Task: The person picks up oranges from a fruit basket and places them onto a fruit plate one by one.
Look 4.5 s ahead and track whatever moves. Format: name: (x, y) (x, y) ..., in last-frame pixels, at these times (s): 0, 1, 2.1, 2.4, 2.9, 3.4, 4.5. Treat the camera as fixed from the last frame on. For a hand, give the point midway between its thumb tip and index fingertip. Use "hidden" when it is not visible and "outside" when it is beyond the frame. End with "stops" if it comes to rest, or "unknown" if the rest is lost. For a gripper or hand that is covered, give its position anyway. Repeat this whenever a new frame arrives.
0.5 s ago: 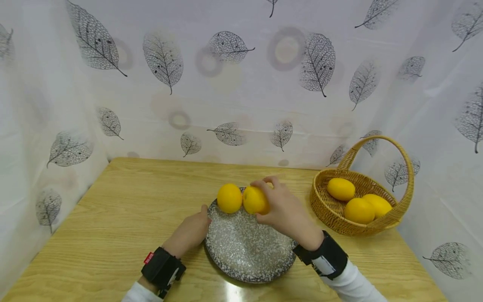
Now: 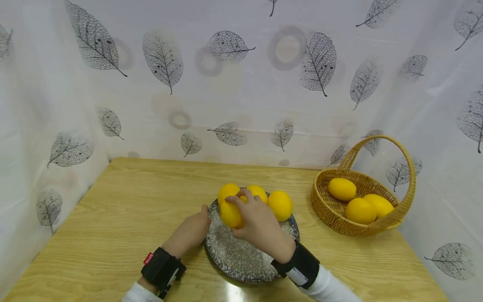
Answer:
orange: (233, 213) (225, 225) stops
right hand: (228, 215) (219, 227) (219, 226) (220, 226) (220, 225) (220, 226) (253, 191)

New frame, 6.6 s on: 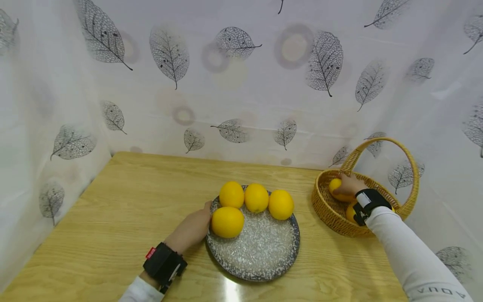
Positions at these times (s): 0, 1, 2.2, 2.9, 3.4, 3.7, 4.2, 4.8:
orange: (341, 190) (335, 189) (337, 181) (333, 180) (328, 178) (325, 179) (314, 183) (298, 188)
right hand: (338, 185) (330, 188) (332, 179) (328, 178) (323, 177) (319, 178) (307, 181) (292, 187)

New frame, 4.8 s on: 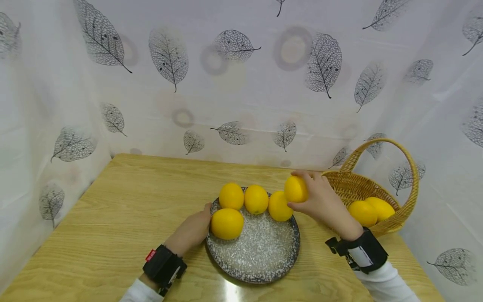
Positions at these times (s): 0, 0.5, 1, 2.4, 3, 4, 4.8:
orange: (297, 190) (282, 198) (268, 208) (256, 227) stops
right hand: (291, 189) (276, 197) (262, 206) (249, 228) (250, 226) (252, 219) (276, 201)

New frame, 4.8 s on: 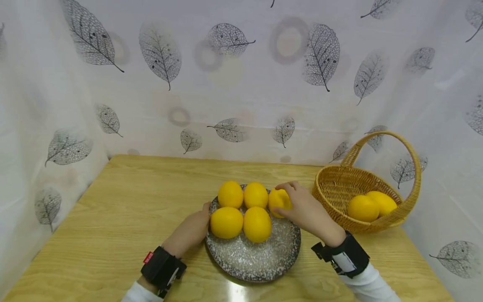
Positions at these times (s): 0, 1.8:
right hand: (275, 199) (353, 200)

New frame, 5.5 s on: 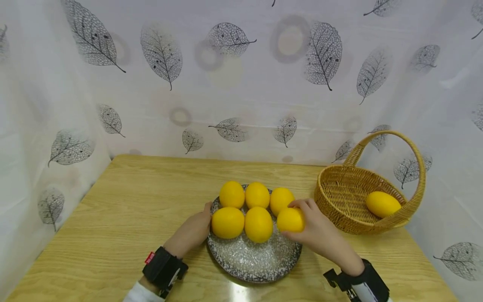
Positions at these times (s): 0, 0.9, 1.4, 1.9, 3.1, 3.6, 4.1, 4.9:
orange: (291, 221) (287, 230) stops
right hand: (285, 221) (280, 230) (279, 232) (282, 228) (283, 228) (284, 228) (284, 225) (311, 176)

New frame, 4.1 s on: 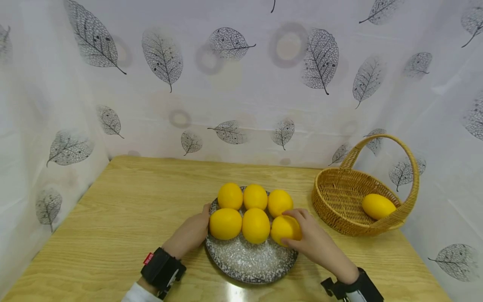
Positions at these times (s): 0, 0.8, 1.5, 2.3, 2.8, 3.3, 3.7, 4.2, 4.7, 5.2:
orange: (379, 207) (379, 207) (379, 207) (370, 205) (365, 204) (353, 205) (348, 199) (342, 190) (337, 190) (328, 197)
right hand: (282, 226) (308, 178) (364, 181) unknown

